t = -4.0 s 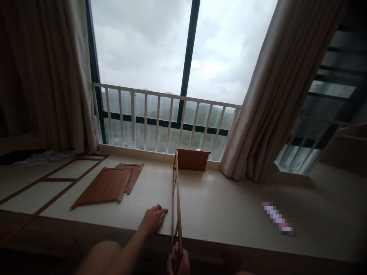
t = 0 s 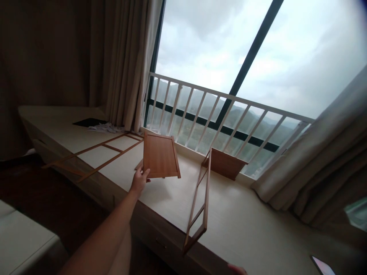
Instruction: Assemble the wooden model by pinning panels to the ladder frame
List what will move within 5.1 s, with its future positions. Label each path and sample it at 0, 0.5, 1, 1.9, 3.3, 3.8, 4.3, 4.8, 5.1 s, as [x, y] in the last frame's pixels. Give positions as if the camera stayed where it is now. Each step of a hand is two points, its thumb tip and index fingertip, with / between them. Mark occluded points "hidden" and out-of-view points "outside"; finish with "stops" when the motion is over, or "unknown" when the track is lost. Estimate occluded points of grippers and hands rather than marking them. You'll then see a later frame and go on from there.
wooden ladder frame with attached panel: [204, 187] [204, 187] [204, 187] [193, 223] [223, 188] [219, 178] [217, 182] [216, 176] [219, 176]
wooden shelf panel: [160, 157] [249, 223] [304, 245] [240, 191] [200, 217] [192, 208] [183, 193] [195, 201] [200, 203]
left hand: [149, 168]/[148, 166] [201, 235]/[189, 216] [250, 242]/[232, 220] [213, 200]/[206, 192] [176, 233]/[173, 221] [167, 228]/[164, 217] [156, 213]/[156, 207] [174, 190]/[173, 190] [184, 191]/[182, 189]

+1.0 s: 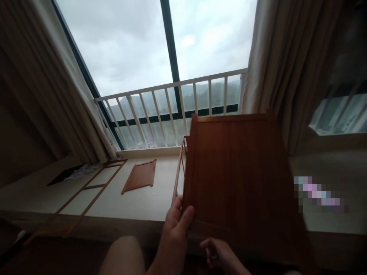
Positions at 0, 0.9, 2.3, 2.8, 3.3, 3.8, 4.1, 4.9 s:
wooden ladder frame with attached panel: [182, 164] [181, 213] [195, 168] [189, 162] [192, 165] [188, 161] stops
wooden shelf panel: [241, 183] [198, 166] [182, 205] [177, 201] [159, 193] [169, 194] [178, 193] [176, 190]
left hand: [192, 208]/[190, 195] [172, 187]/[171, 182] [161, 231]/[164, 220] [156, 230]/[157, 222] [136, 225]/[140, 219] [142, 197]/[145, 197] [155, 192]/[156, 190] [180, 181]/[175, 182]
right hand: [205, 233]/[201, 243] [186, 224]/[183, 233] [217, 216]/[223, 227] [213, 193]/[222, 204] [215, 178]/[223, 183] [225, 175]/[226, 177] [227, 185]/[223, 183] [213, 194]/[209, 193]

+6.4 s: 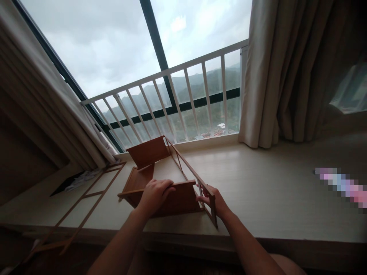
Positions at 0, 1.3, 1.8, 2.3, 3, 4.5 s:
wooden ladder frame with attached panel: [180, 164] hidden hidden [179, 162] [180, 165] [193, 165]
wooden shelf panel: [165, 200] hidden hidden [181, 193] [173, 195] [177, 191]
small metal screw: hidden hidden hidden outside [81, 238] [189, 176]
left hand: [173, 189]/[172, 187] outside outside outside [77, 245]/[77, 233] [185, 180]/[184, 176]

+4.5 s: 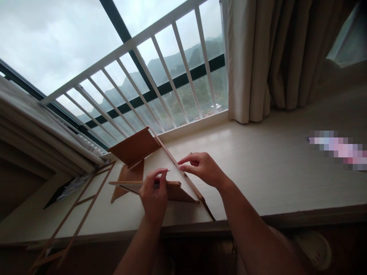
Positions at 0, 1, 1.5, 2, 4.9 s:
wooden ladder frame with attached panel: [169, 157] [169, 157] [173, 159] [169, 162] [168, 168]
wooden shelf panel: [156, 191] [157, 189] [159, 196] [145, 211] [177, 268]
small metal screw: [169, 170] [184, 159] [187, 171] [185, 175] [178, 186]
left hand: [165, 176]/[163, 172] [173, 179]/[174, 170] [178, 187]/[175, 184] [173, 190]/[169, 187] [161, 245]/[162, 250]
right hand: [180, 169]/[179, 165] [187, 158]/[187, 159] [189, 169]/[188, 173] [188, 174]/[187, 177] [181, 186]/[181, 186]

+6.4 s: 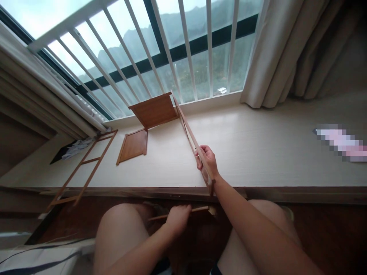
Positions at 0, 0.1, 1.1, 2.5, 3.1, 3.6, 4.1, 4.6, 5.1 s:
wooden ladder frame with attached panel: [188, 134] [188, 133] hidden [186, 128] [186, 129] [188, 128] stops
wooden shelf panel: [182, 218] [178, 221] [168, 180] [163, 189] [162, 187] [161, 185] stops
small metal screw: hidden hidden hidden [196, 149] [194, 150] [199, 148] [207, 148] [202, 150] [203, 149]
left hand: [193, 219]/[188, 213] [185, 217]/[185, 216] [173, 167]/[168, 166] [173, 169]/[166, 171] [192, 161]/[188, 145] [191, 161]/[198, 149] [193, 158]/[197, 148] [194, 159]/[197, 146] [197, 159]/[202, 146]

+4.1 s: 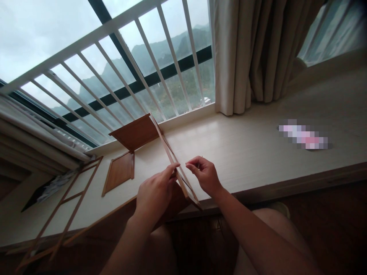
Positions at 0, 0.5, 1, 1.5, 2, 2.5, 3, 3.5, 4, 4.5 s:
left hand: [173, 178]/[177, 166] [174, 179]/[177, 165] [176, 178]/[180, 164] [177, 175]/[180, 160] [177, 177]/[179, 162] [179, 176]/[180, 162] [179, 175]/[181, 162] [181, 175]/[182, 158] [196, 185]/[184, 156] [201, 190]/[184, 156]
right hand: [188, 166]/[188, 166] [187, 172]/[179, 169] [188, 172]/[180, 167] [189, 169]/[183, 165] [186, 168]/[184, 166] [187, 168]/[184, 166] [189, 169]/[183, 164] [192, 174]/[184, 161] stops

